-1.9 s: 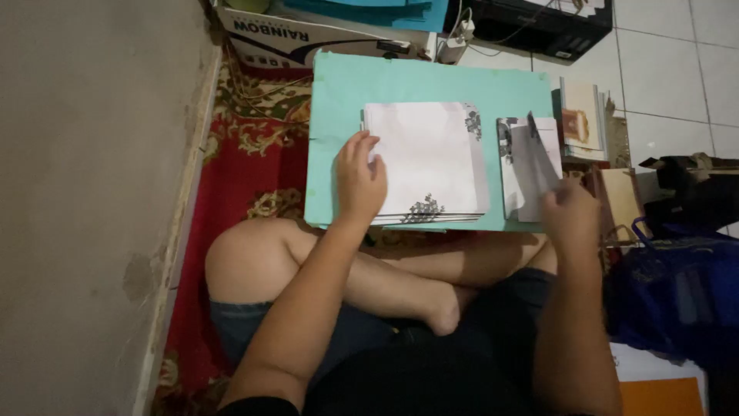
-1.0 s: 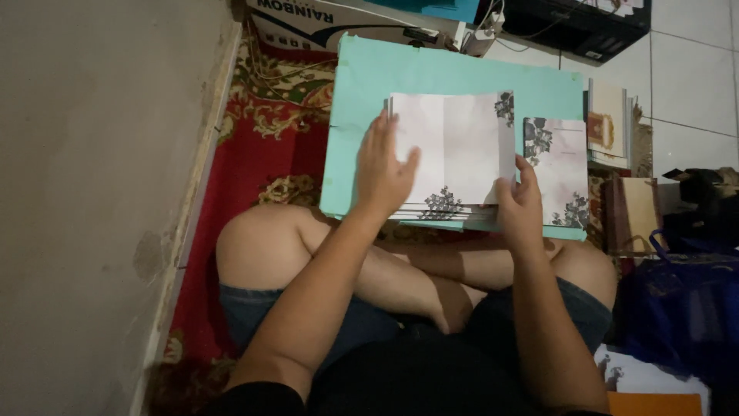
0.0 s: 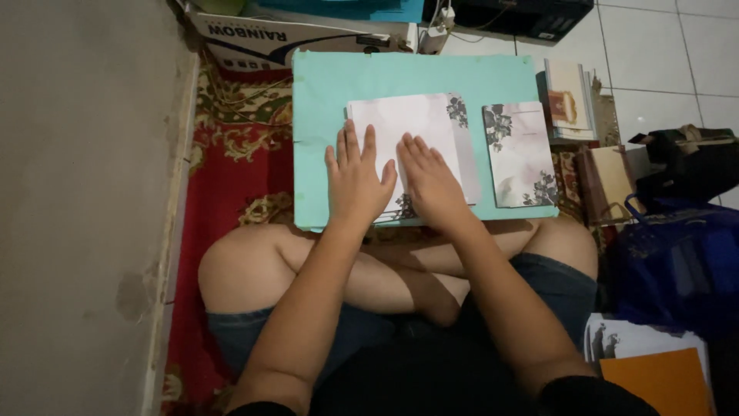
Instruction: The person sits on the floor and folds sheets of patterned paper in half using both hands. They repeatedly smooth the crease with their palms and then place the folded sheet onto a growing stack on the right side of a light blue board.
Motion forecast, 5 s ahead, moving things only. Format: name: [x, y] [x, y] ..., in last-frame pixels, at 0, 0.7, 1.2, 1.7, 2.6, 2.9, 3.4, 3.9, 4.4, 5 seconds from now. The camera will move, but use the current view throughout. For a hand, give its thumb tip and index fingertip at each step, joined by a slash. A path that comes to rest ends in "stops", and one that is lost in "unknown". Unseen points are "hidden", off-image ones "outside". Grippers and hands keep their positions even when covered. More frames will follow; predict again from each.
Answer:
left hand: [393, 165]/[370, 128] [392, 164]/[370, 129] [391, 163]/[369, 129] [390, 164]/[367, 128] [391, 163]/[368, 128] [391, 164]/[367, 129] [414, 150]/[406, 120] [413, 182]/[411, 148] [414, 144]/[408, 115] [418, 140]/[413, 110]
right hand: [409, 174]/[397, 146] [412, 179]/[407, 149] [411, 175]/[407, 143] [408, 159]/[400, 128] [414, 188]/[398, 156] [406, 134]/[400, 106] [427, 156]/[432, 125] stops

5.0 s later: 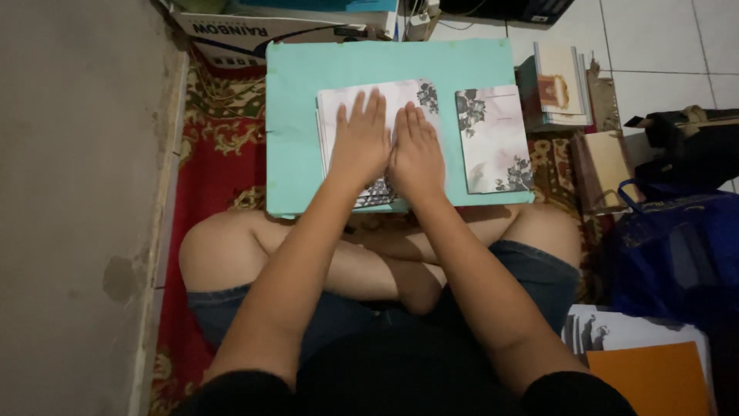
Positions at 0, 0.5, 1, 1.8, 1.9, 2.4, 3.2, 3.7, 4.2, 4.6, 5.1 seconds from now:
floral patterned paper sheet: [493, 139] [493, 139] [492, 136] [382, 136] stops
left hand: [388, 128]/[383, 99] [322, 149]/[331, 127] [321, 150]/[324, 129] [321, 144]/[314, 121] [319, 144]/[315, 123] [355, 160]/[332, 125] [356, 157]/[333, 123] [352, 156]/[334, 124] [351, 157]/[335, 125] [369, 151]/[361, 122] [375, 137]/[371, 107]
right hand: [396, 145]/[401, 111] [459, 161]/[484, 136] [486, 152]/[489, 148] [450, 133]/[445, 119] [443, 135]/[437, 122] [444, 138]/[438, 124] [384, 184]/[375, 152] [383, 166]/[379, 134] [377, 135]/[375, 106] [400, 136]/[398, 106] [405, 169]/[370, 150]

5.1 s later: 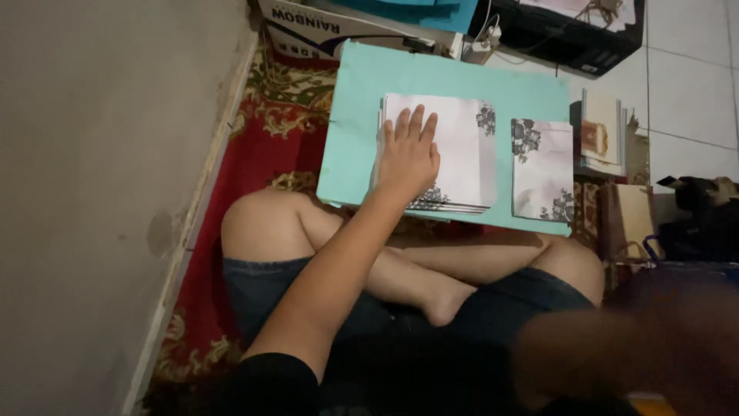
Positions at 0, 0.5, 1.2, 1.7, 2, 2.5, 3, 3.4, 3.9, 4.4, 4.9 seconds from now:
left hand: [434, 148]/[435, 120] [439, 148]/[438, 118] [435, 144]/[436, 115] [435, 170]/[439, 140] [437, 154]/[438, 123] [430, 181]/[436, 154] [422, 176]/[427, 143] [418, 174]/[421, 140] [418, 172]/[421, 141] [408, 160]/[409, 136] [408, 163]/[408, 139]
right hand: [531, 174]/[503, 151] [713, 354]/[666, 332] [460, 164]/[456, 153] [458, 167]/[458, 158] [455, 169]/[456, 160] [454, 169]/[457, 159] [431, 171]/[430, 141] [430, 193]/[424, 158] [437, 203]/[427, 171] [512, 192]/[543, 175] [515, 198]/[532, 185]

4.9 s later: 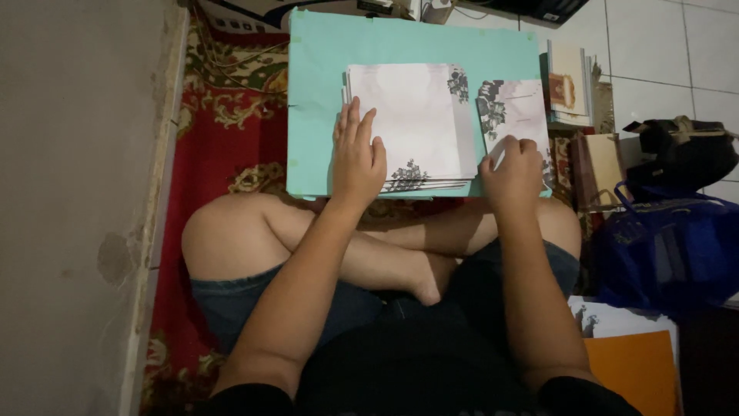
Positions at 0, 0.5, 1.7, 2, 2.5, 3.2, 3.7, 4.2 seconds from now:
floral patterned paper sheet: [514, 134] [522, 132] [411, 122] stops
left hand: [377, 138]/[374, 111] [372, 135]/[361, 107] [391, 143]/[366, 104] [387, 141]/[363, 103] [384, 139]/[361, 102] [382, 136]/[359, 101] [383, 138]/[361, 102] [417, 131]/[410, 97]
right hand: [490, 160]/[506, 145] [549, 140]/[550, 143] [425, 143]/[426, 118] [412, 133]/[405, 101] [408, 116]/[406, 84] [409, 125]/[407, 92] [410, 108]/[407, 76] [432, 113]/[437, 81]

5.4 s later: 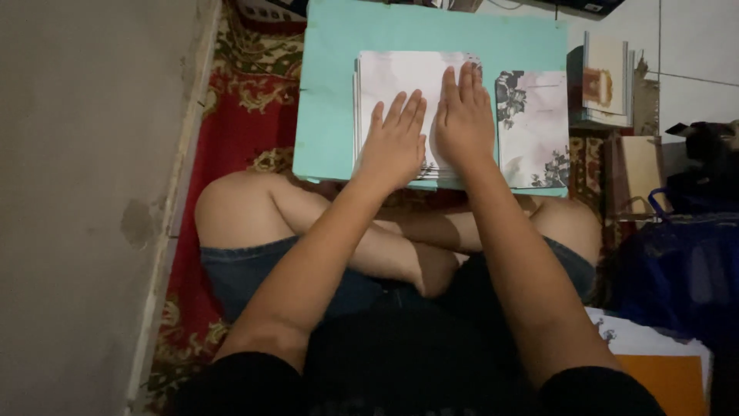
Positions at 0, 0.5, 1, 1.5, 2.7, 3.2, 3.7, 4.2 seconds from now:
left hand: [423, 135]/[424, 98] [408, 102]/[406, 71] [407, 106]/[398, 74] [399, 104]/[399, 74] [423, 123]/[422, 87] [430, 84]/[423, 47] [423, 108]/[421, 73] [414, 143]/[416, 107]
right hand: [443, 100]/[451, 69] [416, 118]/[415, 84] [415, 145]/[409, 111] [402, 69]/[401, 37] [441, 99]/[457, 72] [441, 103]/[455, 73] [437, 105]/[453, 74] [437, 103]/[444, 80]

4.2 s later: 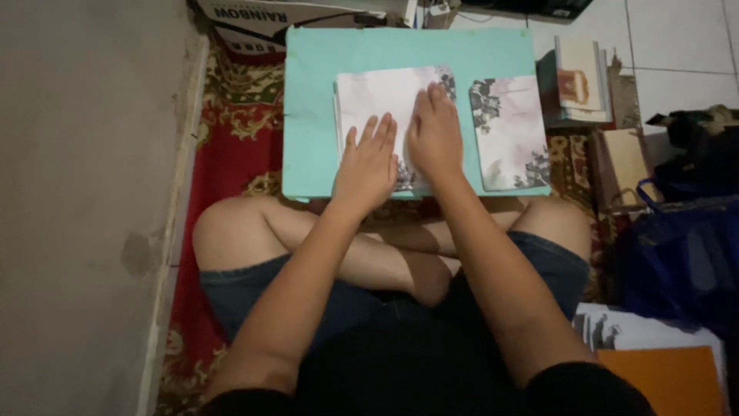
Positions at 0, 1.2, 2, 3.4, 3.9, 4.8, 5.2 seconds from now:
floral patterned paper sheet: [509, 133] [511, 130] hidden [402, 130] stops
left hand: [395, 159]/[394, 124] [386, 163]/[392, 126] [353, 140]/[351, 114] [382, 148]/[359, 112] [381, 146]/[360, 114] [394, 144]/[388, 114] [404, 123]/[399, 91]
right hand: [415, 119]/[419, 97] [486, 146]/[500, 141] unknown

